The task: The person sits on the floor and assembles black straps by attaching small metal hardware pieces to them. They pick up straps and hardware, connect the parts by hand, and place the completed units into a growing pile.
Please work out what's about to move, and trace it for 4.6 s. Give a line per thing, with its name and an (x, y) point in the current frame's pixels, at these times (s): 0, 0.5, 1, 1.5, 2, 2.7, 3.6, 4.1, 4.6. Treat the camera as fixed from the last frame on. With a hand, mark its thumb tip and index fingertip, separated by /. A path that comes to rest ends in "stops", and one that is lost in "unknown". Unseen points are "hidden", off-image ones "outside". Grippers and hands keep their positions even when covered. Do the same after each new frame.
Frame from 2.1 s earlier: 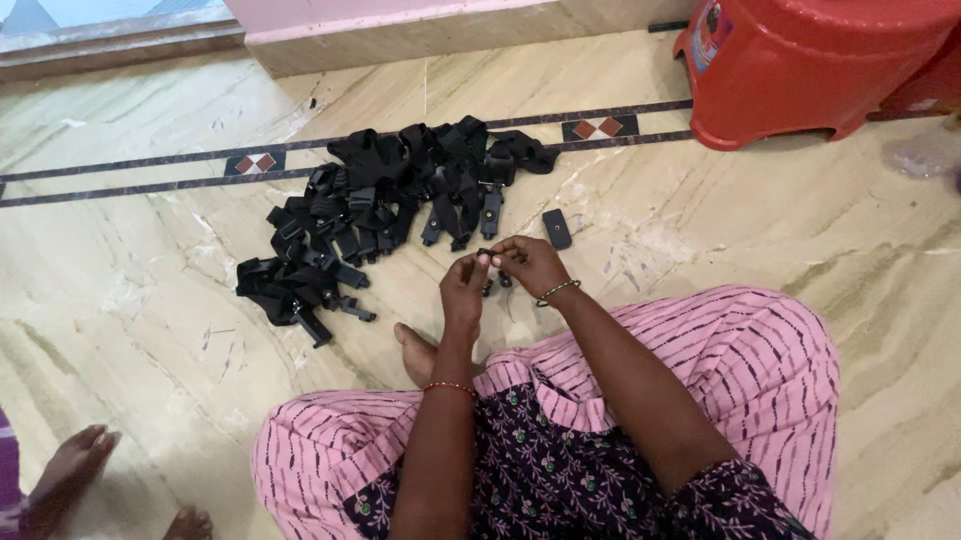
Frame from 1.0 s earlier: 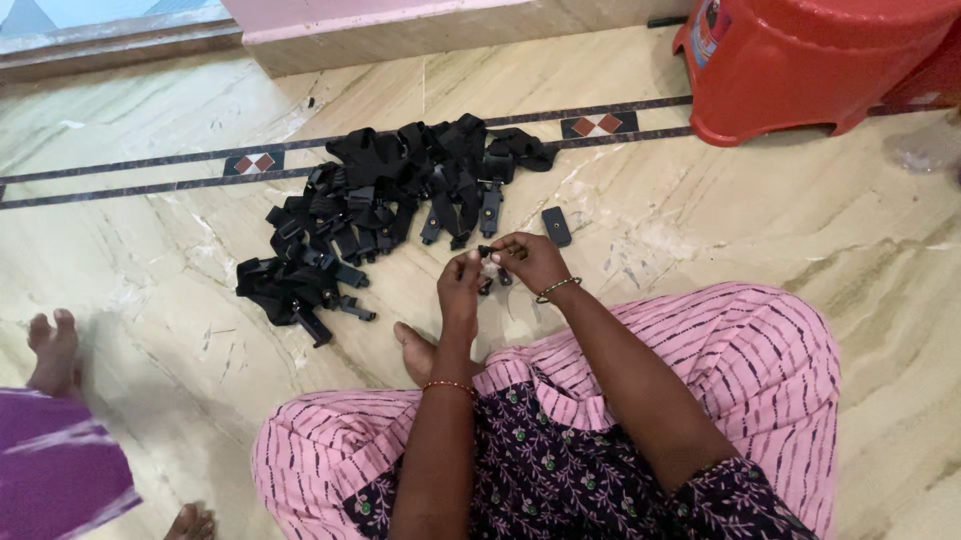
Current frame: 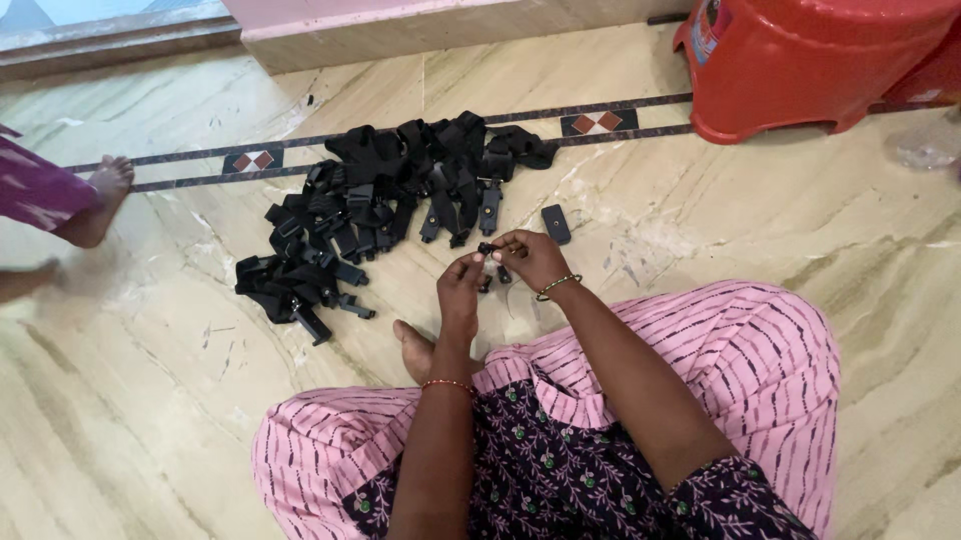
small black plastic connector: (486, 249) (485, 249) (486, 251) (485, 247) (484, 251) (546, 238) hidden hidden hidden
small black screw mount: (503, 274) (503, 274) (503, 274) (503, 274) (503, 274) (503, 274) (505, 257) (531, 252) (531, 252)
left hand: (481, 258)/(483, 256) (474, 254)/(480, 254) (471, 255)/(481, 257) (479, 265)/(473, 248) (470, 252)/(482, 257) (451, 272)/(447, 264) (479, 291)/(468, 263) (468, 295)/(469, 263) (469, 293)/(473, 271)
right hand: (496, 256)/(496, 247) (493, 258)/(494, 249) (494, 259)/(496, 250) (493, 256)/(494, 247) (493, 260)/(494, 249) (552, 247)/(559, 239) (512, 267)/(507, 263) (492, 290)/(487, 284) (512, 267)/(519, 251)

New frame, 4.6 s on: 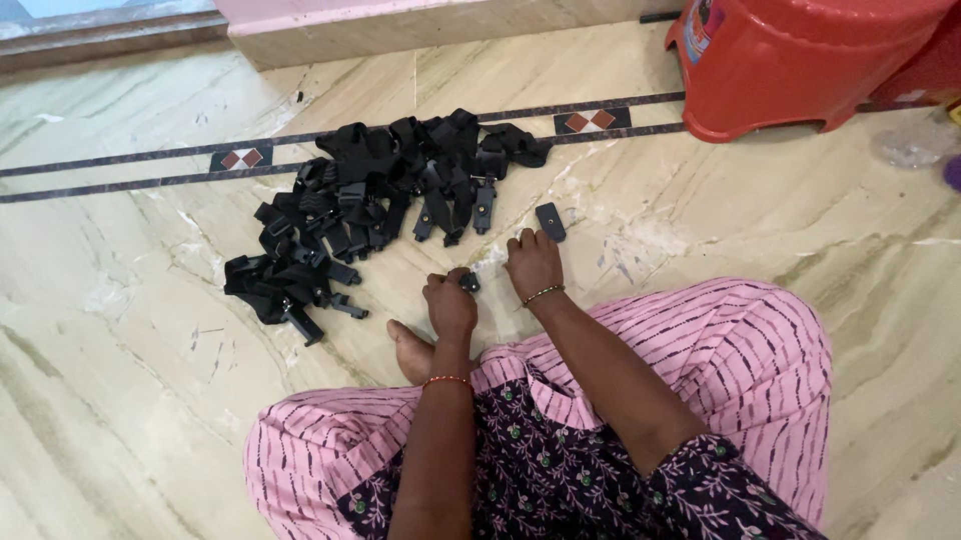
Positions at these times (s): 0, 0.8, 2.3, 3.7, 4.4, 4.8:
left hand: (462, 293)/(467, 270) (468, 289)/(464, 267) (464, 281)/(466, 272) (468, 289)/(463, 275) (449, 272)/(439, 266) (467, 270)/(468, 269)
right hand: (506, 266)/(514, 250) (489, 282)/(489, 276) (501, 271)/(502, 267) (537, 239)/(534, 225) (473, 299)/(474, 297) (498, 267)/(488, 248)

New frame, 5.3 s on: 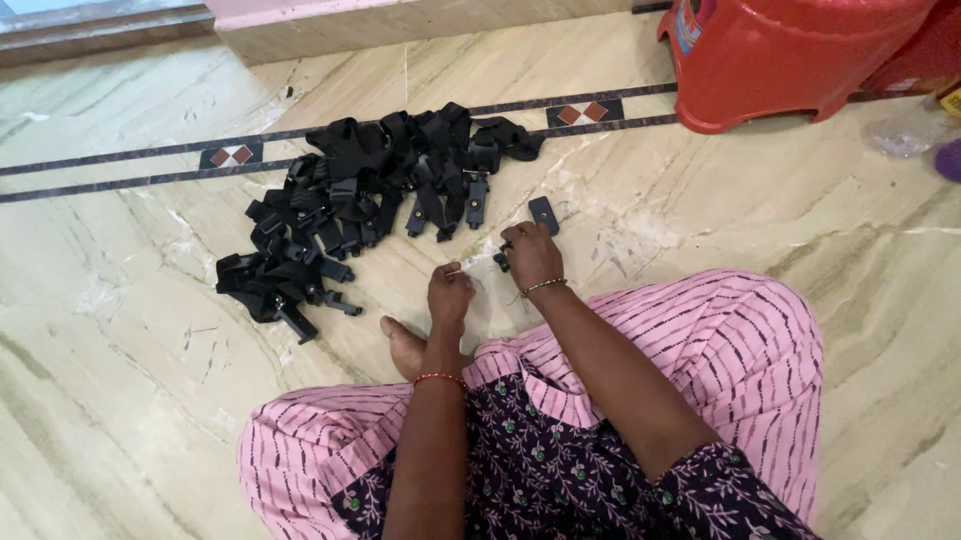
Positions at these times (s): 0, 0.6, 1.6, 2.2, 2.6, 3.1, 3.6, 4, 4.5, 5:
black strap with phone clamp: hidden hidden hidden (309, 248) (296, 251) (321, 209) (412, 250) (502, 65) (586, 156) (581, 160)
left hand: (461, 276)/(460, 267) (472, 279)/(464, 262) (453, 270)/(449, 258) (334, 265)/(318, 246) (312, 261)/(283, 259) (323, 227)/(308, 219) (441, 254)/(434, 246) (435, 262)/(434, 254) (454, 262)/(454, 255) (461, 257)/(461, 252)
right hand: (508, 252)/(502, 238) (495, 265)/(486, 253) (481, 284)/(471, 267) (464, 296)/(453, 290) (462, 287)/(453, 283) (453, 278)/(451, 272) (443, 233)/(442, 232) (523, 140)/(526, 124) (586, 203)/(589, 209) (464, 234)/(469, 220)

